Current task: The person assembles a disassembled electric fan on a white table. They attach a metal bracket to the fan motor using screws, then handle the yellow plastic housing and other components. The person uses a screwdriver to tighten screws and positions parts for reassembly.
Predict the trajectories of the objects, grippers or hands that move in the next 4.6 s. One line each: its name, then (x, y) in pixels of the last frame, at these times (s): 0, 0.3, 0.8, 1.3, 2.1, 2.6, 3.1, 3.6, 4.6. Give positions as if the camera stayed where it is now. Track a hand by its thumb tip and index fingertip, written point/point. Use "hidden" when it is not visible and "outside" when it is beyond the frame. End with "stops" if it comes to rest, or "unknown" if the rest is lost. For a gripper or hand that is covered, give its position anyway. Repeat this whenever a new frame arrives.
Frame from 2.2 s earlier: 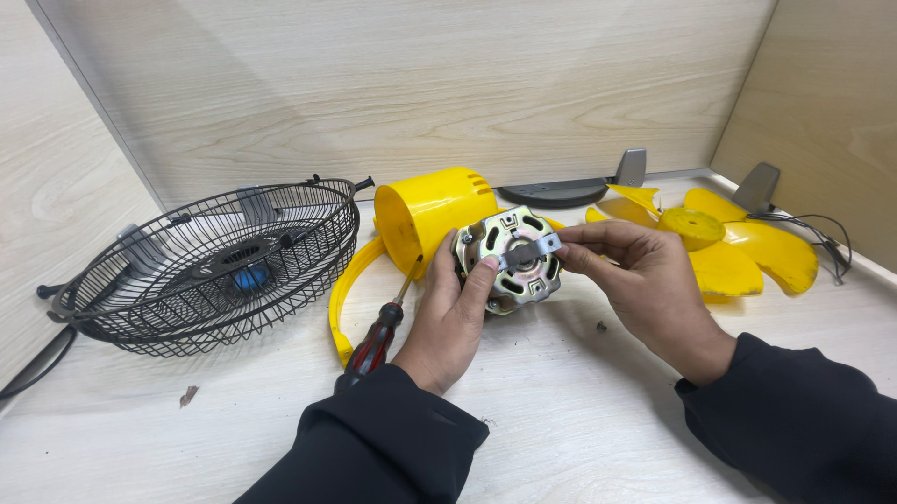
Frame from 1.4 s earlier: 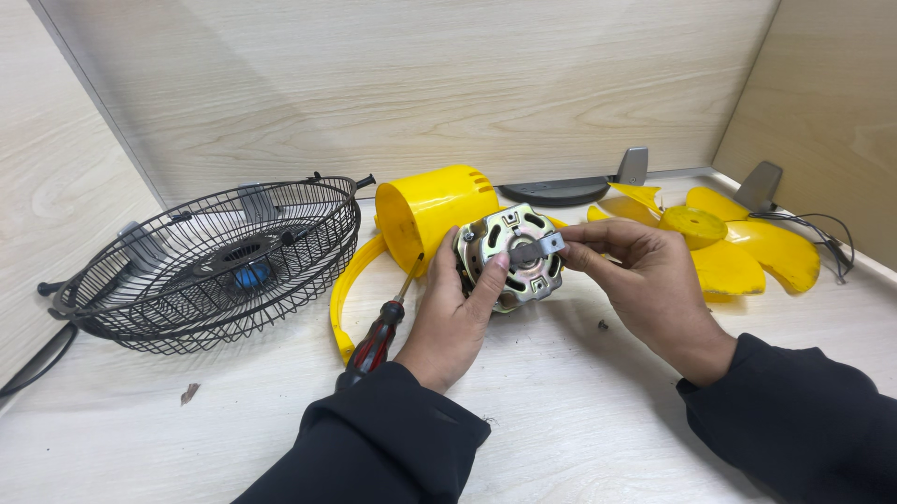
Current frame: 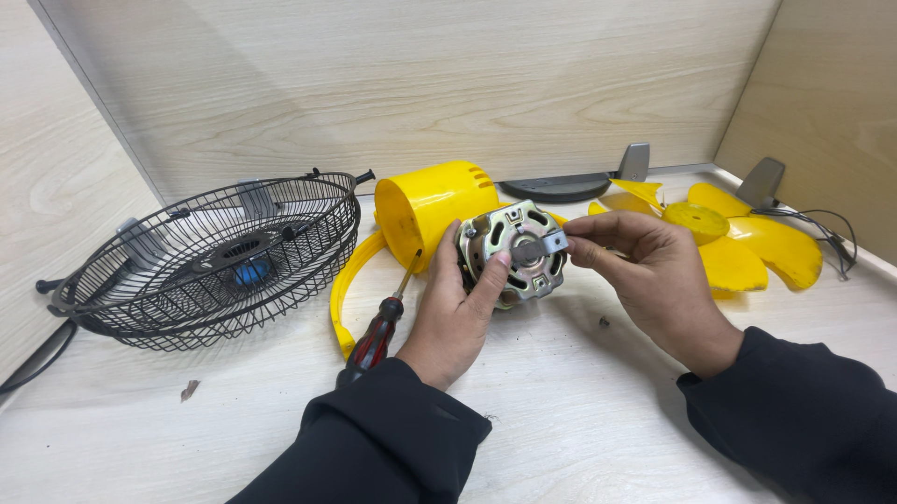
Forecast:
metal fan motor: (513, 253) (516, 257) (522, 258) (527, 262) (519, 262) (531, 260) (523, 260) (545, 270) (530, 275)
bent metal bracket: (534, 249) (540, 259) (558, 278) (567, 300) (562, 313) (629, 272) (648, 220) (617, 222) (597, 236)
left hand: (503, 256)/(466, 222) (507, 263)/(462, 225) (526, 275)/(465, 219) (537, 292)/(476, 217) (547, 299)/(482, 221) (544, 313)/(503, 218) (502, 314)/(539, 242) (521, 351)/(549, 252) (554, 324)/(489, 220)
right hand: (575, 250)/(565, 229) (578, 256)/(569, 235) (597, 248)/(579, 241) (622, 255)/(599, 263) (565, 330)/(578, 340) (652, 275)/(655, 288) (654, 241)/(631, 234) (612, 260)/(605, 247) (602, 270)/(599, 268)

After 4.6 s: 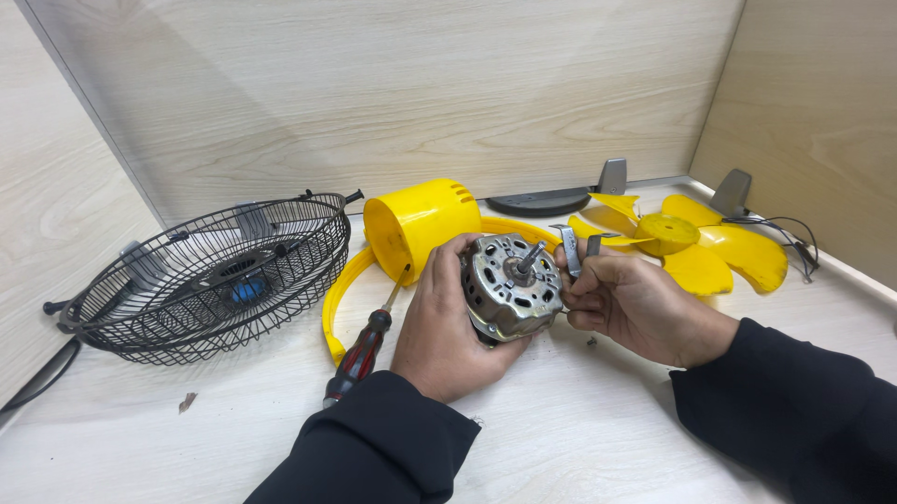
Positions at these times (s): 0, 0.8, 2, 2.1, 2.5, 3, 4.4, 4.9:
metal fan motor: (510, 286) (482, 256) (553, 258) (542, 261) (535, 275) (518, 281) (521, 284) (537, 293)
bent metal bracket: (575, 248) (623, 224) (616, 219) (613, 218) (589, 223) (601, 238) (544, 209) (536, 256)
left hand: (534, 331)/(470, 235) (462, 234)/(483, 226) (490, 242)/(551, 280) (532, 260)/(550, 282) (520, 264)/(537, 280) (486, 251)/(525, 269) (465, 239)/(532, 271) (490, 249)/(530, 284)
right hand: (580, 279)/(577, 278) (611, 254)/(604, 239) (606, 223)/(571, 241) (601, 228)/(571, 242) (584, 234)/(558, 255) (604, 219)/(619, 209) (584, 216)/(574, 204) (573, 250)/(556, 226)

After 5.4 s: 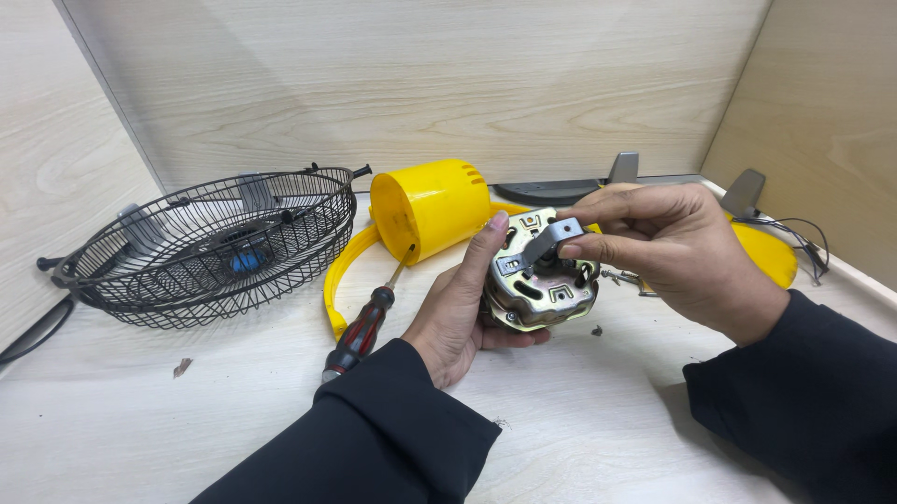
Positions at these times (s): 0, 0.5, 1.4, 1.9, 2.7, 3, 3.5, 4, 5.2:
left hand: (494, 218)/(536, 256) (495, 249)/(537, 263) (504, 265)/(542, 267) (511, 261)/(540, 260) (508, 259)/(538, 258) (510, 255)/(538, 259) (509, 256)/(533, 257) (501, 243)/(532, 250) (519, 253)/(535, 254)
right hand: (578, 251)/(561, 225) (577, 245)/(563, 216) (582, 246)/(568, 216) (579, 250)/(565, 219) (582, 251)/(567, 219) (637, 195)/(600, 182) (599, 253)/(575, 233) (595, 245)/(570, 228) (603, 244)/(578, 218)

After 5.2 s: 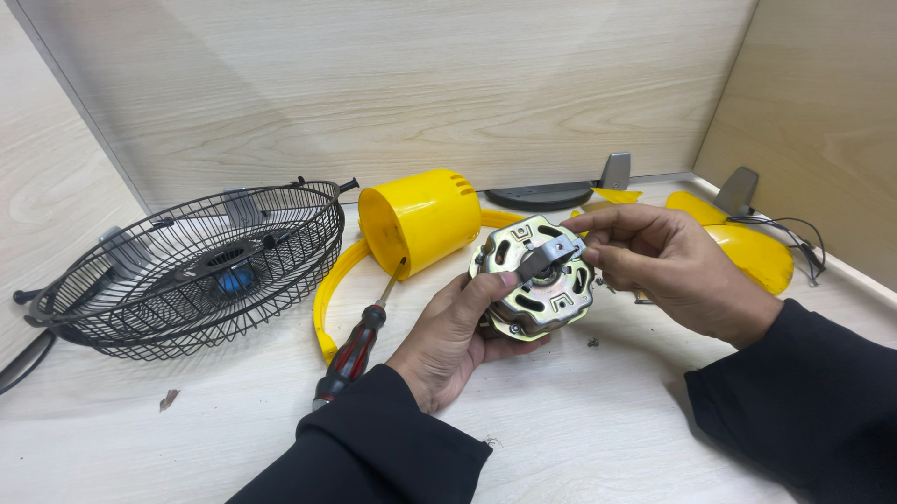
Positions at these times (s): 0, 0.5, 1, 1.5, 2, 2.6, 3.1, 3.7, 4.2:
right hand: (592, 257)/(566, 230) (594, 249)/(563, 232) (611, 241)/(575, 231) (604, 299)/(566, 265) (584, 317)/(581, 297) (587, 310)/(574, 291) (614, 232)/(594, 223) (606, 252)/(594, 231) (603, 249)/(588, 231)

